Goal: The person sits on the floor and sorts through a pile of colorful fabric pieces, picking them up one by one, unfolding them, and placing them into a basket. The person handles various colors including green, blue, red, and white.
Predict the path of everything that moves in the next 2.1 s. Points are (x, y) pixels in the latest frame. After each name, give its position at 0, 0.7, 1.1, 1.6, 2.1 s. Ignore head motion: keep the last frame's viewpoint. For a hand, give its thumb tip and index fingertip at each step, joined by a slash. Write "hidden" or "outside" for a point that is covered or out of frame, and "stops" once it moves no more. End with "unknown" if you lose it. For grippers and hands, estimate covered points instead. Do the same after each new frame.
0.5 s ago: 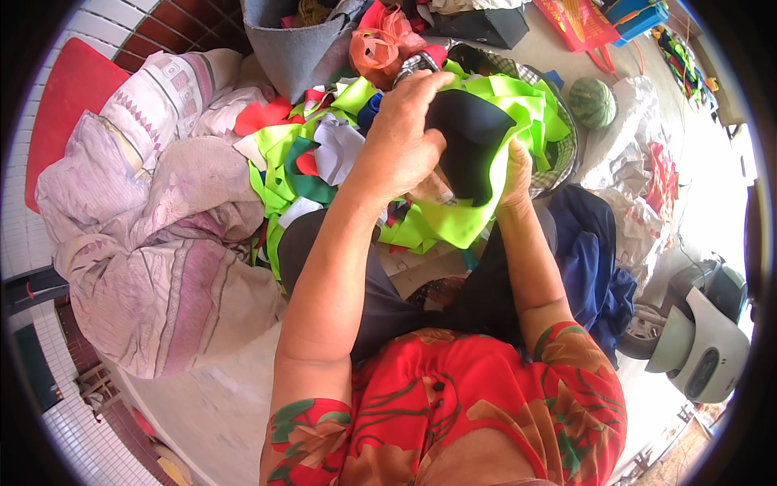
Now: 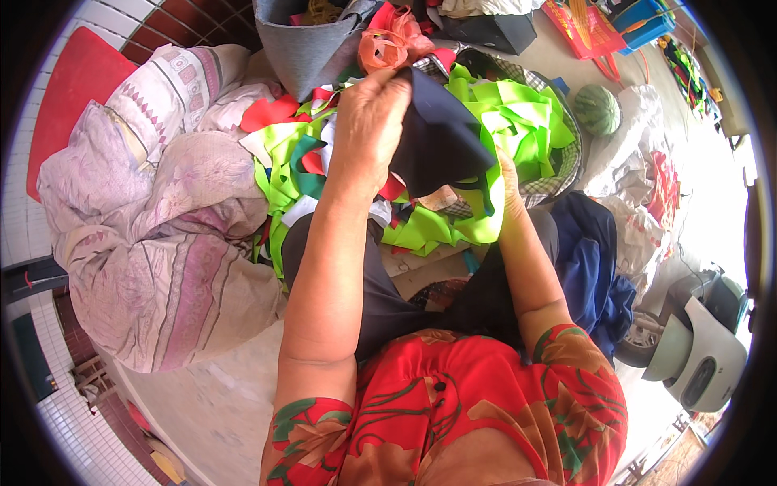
dark navy fabric piece: (439, 136) (427, 116) (402, 111) (582, 24) (442, 124)
neon green fabric strip: (490, 207) (445, 176) (382, 177) (583, 77) (469, 159)
left hand: (407, 70)/(421, 84) (406, 67)/(427, 78) (441, 79)/(452, 87) (344, 62)/(352, 55) (338, 52)/(350, 51)
right hand: (487, 143)/(471, 131) (471, 171)/(455, 130) (474, 157)/(463, 129) (626, 58)/(615, 51) (434, 175)/(441, 155)

